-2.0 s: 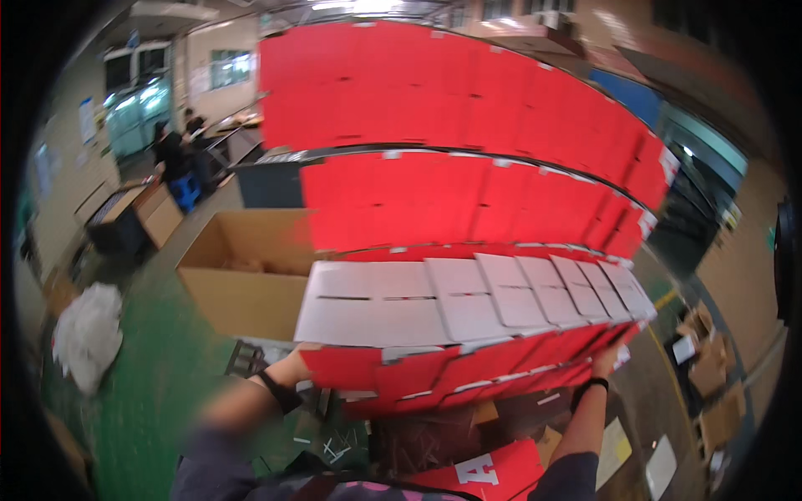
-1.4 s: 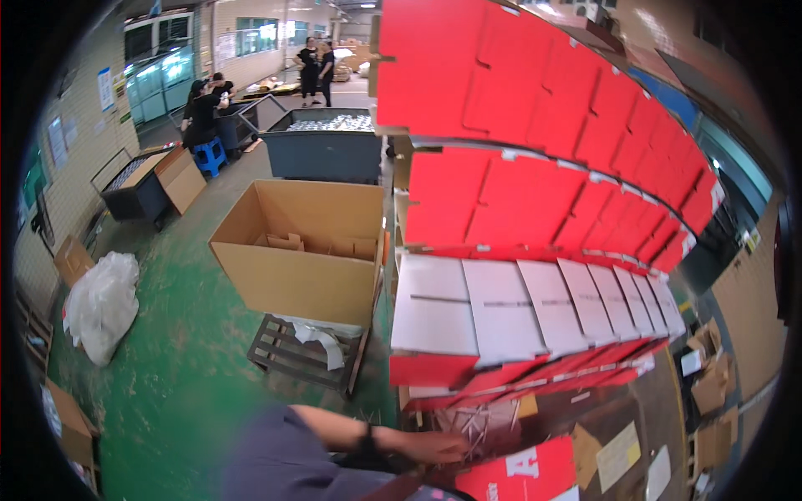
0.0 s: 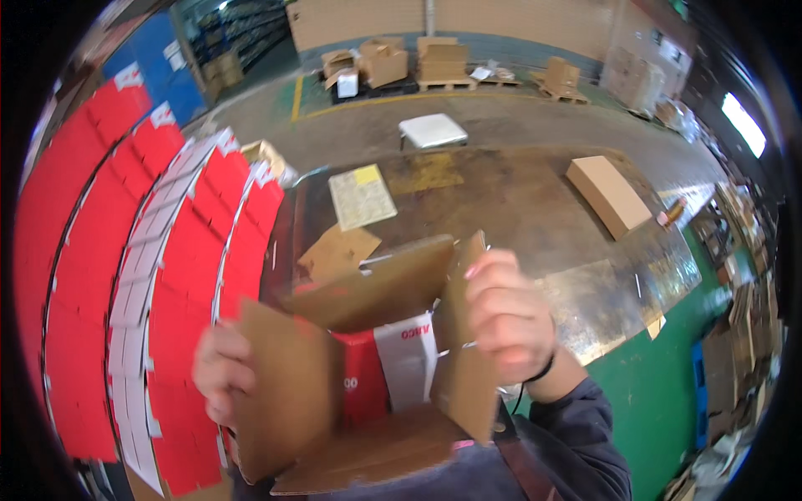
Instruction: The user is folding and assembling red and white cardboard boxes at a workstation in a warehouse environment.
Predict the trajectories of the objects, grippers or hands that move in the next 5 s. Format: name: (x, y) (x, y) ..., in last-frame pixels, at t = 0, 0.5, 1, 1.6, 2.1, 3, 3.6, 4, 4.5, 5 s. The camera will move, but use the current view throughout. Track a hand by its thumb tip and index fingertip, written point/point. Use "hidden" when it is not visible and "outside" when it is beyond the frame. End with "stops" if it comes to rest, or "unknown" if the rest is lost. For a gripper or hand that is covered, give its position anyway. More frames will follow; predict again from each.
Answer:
red and white cardboard box: (370, 363) (367, 366) (360, 368) (355, 374) (389, 352) (390, 371) (371, 362) (395, 365) (378, 350) (363, 351)
left hand: (212, 401)/(260, 391) (284, 350)/(274, 340) (306, 415)/(345, 379) (341, 445)/(372, 381) (426, 393)/(415, 357) (437, 423)/(460, 405) (365, 415)/(357, 388) (371, 368)/(348, 326) (343, 406)/(332, 374) (313, 380)/(319, 371)
right hand: (472, 366)/(488, 344) (446, 377)/(470, 361) (528, 337)/(504, 296) (515, 366)/(480, 311) (415, 395)/(428, 360) (406, 369)/(370, 321) (479, 385)/(461, 369) (469, 334)/(469, 330) (465, 367)/(455, 330) (437, 416)/(428, 393)

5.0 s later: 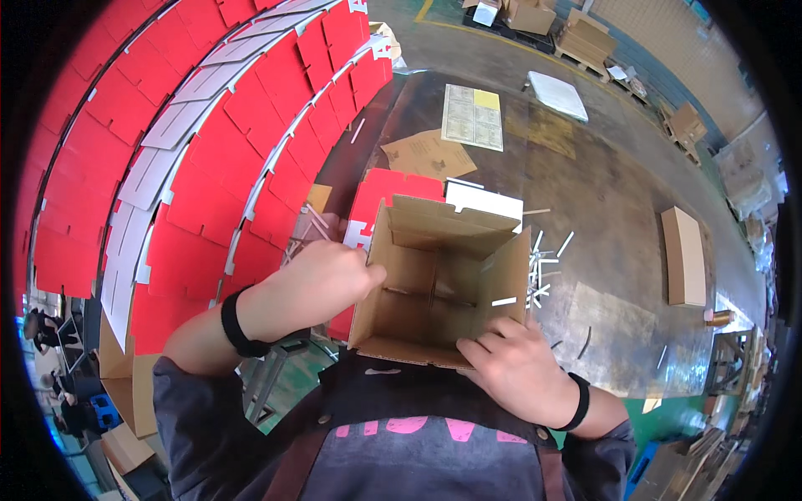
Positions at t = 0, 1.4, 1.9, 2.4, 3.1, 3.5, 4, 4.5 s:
red and white cardboard box: (439, 282) (442, 127) stops
red and white cardboard box: (401, 185) (432, 243) (433, 251) (450, 323) (459, 277) (454, 307) (470, 317) (458, 309)
left hand: (350, 286)/(361, 278) (319, 261)/(323, 253) (327, 259)/(332, 246) (374, 340)/(427, 353) (400, 240)/(393, 218) (413, 384)/(429, 317) (482, 381)/(506, 318) (457, 390)/(481, 338)
right hand: (465, 381)/(470, 353) (525, 267)/(533, 259) (526, 267)/(537, 244) (558, 299)/(563, 234) (572, 320)/(564, 315) (506, 327)/(595, 227) (503, 350)/(529, 323) (531, 299)/(539, 291)

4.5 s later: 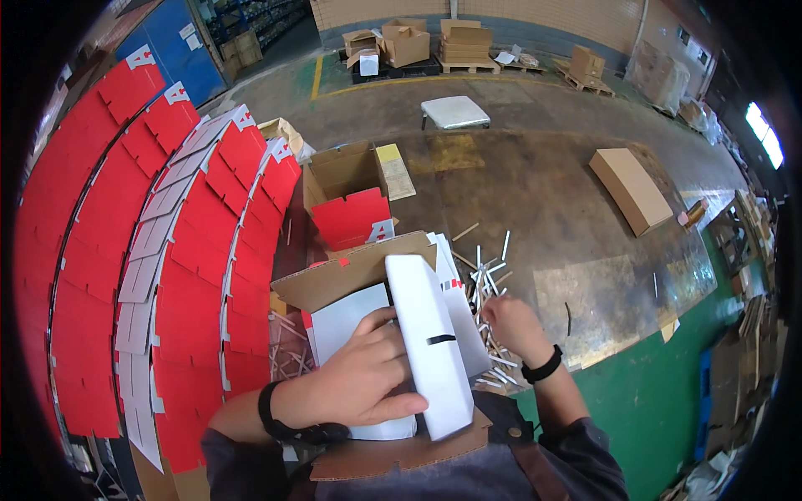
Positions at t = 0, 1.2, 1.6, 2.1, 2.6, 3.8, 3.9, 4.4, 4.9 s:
red and white cardboard box: (388, 351) (378, 351) (393, 363) (373, 352) (392, 353) (374, 339) (378, 338) (374, 349) (330, 101)
left hand: (422, 414)/(423, 365) (407, 416)/(418, 387) (403, 416)/(428, 403) (362, 447)/(379, 411) (352, 386)/(342, 367) (308, 371)/(313, 360) (314, 371)/(319, 357) (292, 364)/(279, 343) (298, 206)/(292, 215)
right hand: (481, 311)/(486, 301) (361, 308)/(341, 273) (391, 357)/(353, 323) (448, 393)/(391, 341) (453, 361)/(445, 342) (457, 324)/(451, 321) (457, 322)/(445, 320) (449, 402)/(412, 382) (376, 132)/(383, 124)

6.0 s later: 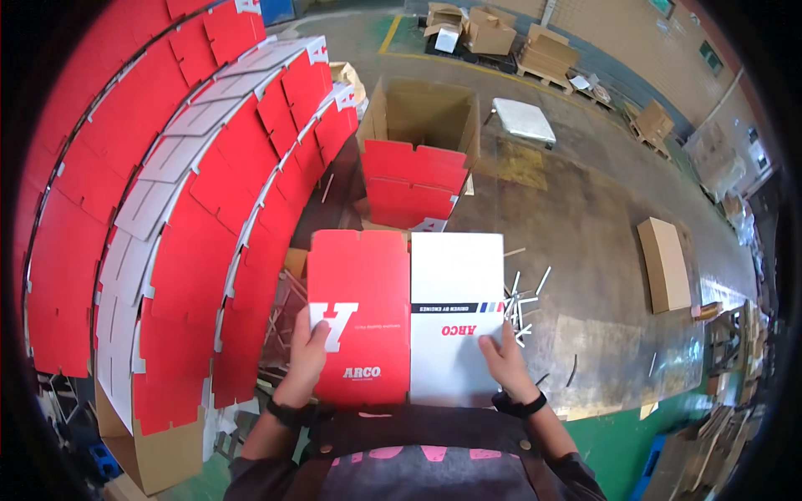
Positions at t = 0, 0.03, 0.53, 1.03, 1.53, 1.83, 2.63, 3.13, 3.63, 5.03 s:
red and white cardboard box: (409, 317) (412, 316) outside outside (379, 455) (413, 406) (393, 446) (367, 452) (394, 406) (380, 444)
left hand: (325, 323)/(321, 303) (321, 326)/(318, 304) (348, 453)/(401, 433) (432, 383)/(404, 374) (379, 360)/(377, 344) (409, 330)/(403, 316) (453, 426)/(437, 391) (468, 443)/(447, 415) (479, 413)/(475, 373) (429, 427)/(428, 400)
right hand: (484, 338)/(497, 316) (488, 337)/(501, 315) (517, 391)/(511, 306) (450, 471)/(475, 446) (506, 393)/(513, 364) (546, 343)/(556, 307) (545, 409)/(536, 375) (537, 440)/(490, 397) (494, 390)/(482, 372) (526, 396)/(513, 377)

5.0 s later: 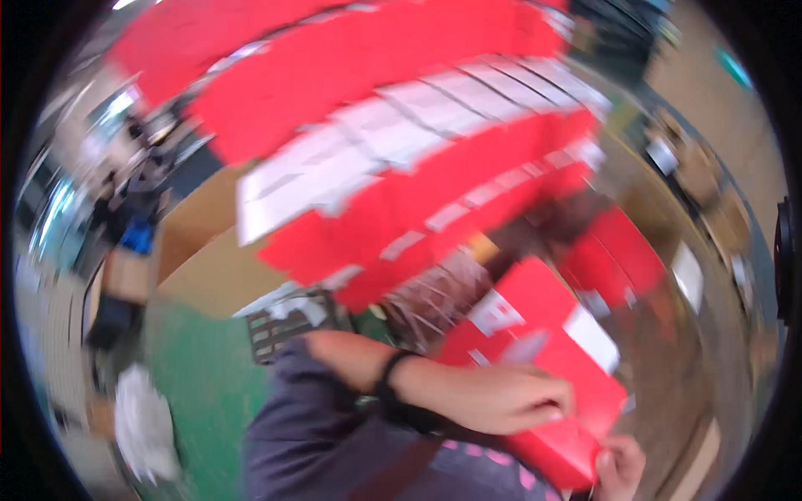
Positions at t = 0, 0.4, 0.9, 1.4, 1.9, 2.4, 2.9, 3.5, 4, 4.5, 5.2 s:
red and white cardboard box: (558, 413) (558, 410) (563, 403) (610, 381) (544, 392) (537, 393) (546, 388) (688, 192) (657, 216) stops
red and white cardboard box: (533, 319) (533, 319) (533, 319) (533, 319) (533, 319) (533, 319) (533, 319) (533, 319) (533, 319) (555, 356) (515, 442)
left hand: (551, 432)/(558, 413) (512, 403)/(508, 392) (536, 387)/(545, 337) (507, 406)/(537, 349) (487, 358)/(522, 329) (482, 351)/(507, 348) (492, 275)/(492, 266) (606, 185)/(597, 194) (587, 187)/(580, 202) (479, 304)/(481, 294) (564, 386)/(559, 392)
right hand: (602, 455)/(598, 439) (575, 449)/(583, 450) (591, 440)/(606, 412) (662, 485)/(630, 442) (581, 441)/(605, 406) (583, 431)/(591, 420) (534, 460)/(542, 451) (695, 251)/(702, 241) (678, 241)/(694, 218) (571, 400)/(578, 396) (651, 448)/(654, 411)

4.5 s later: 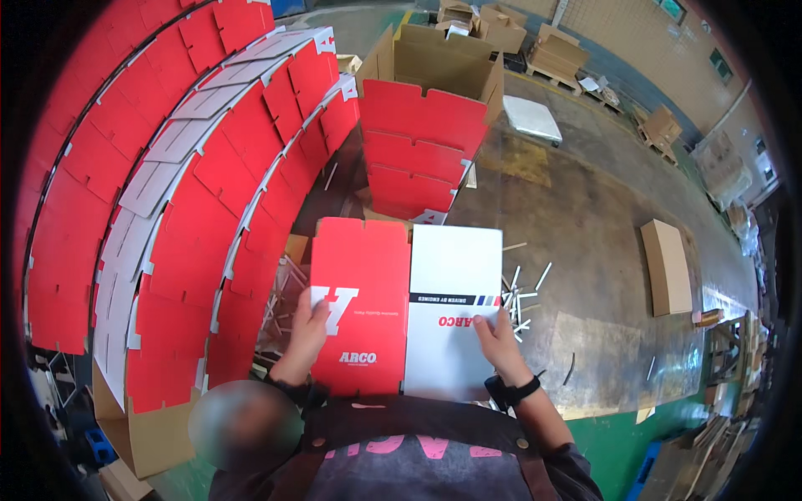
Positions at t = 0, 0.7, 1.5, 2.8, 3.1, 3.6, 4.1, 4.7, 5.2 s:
red and white cardboard box: (409, 307) (310, 481) (274, 494) (362, 376) (356, 379) (361, 385) (358, 362) (411, 370) (413, 361)
left hand: (322, 299)/(322, 287) (349, 391)/(377, 381) (347, 349)/(318, 327) (452, 388)/(439, 337) (456, 409)/(466, 385) (464, 411)/(481, 389) (460, 423)/(468, 399) (388, 424)/(388, 393) (369, 354)/(352, 313)
right hand: (478, 318)/(486, 307) (564, 365)/(538, 321) (537, 376)/(539, 301) (468, 396)/(440, 362) (444, 285)/(424, 245) (434, 346)/(408, 301) (429, 350)/(383, 316) (487, 395)/(480, 386) (478, 356)/(482, 349)

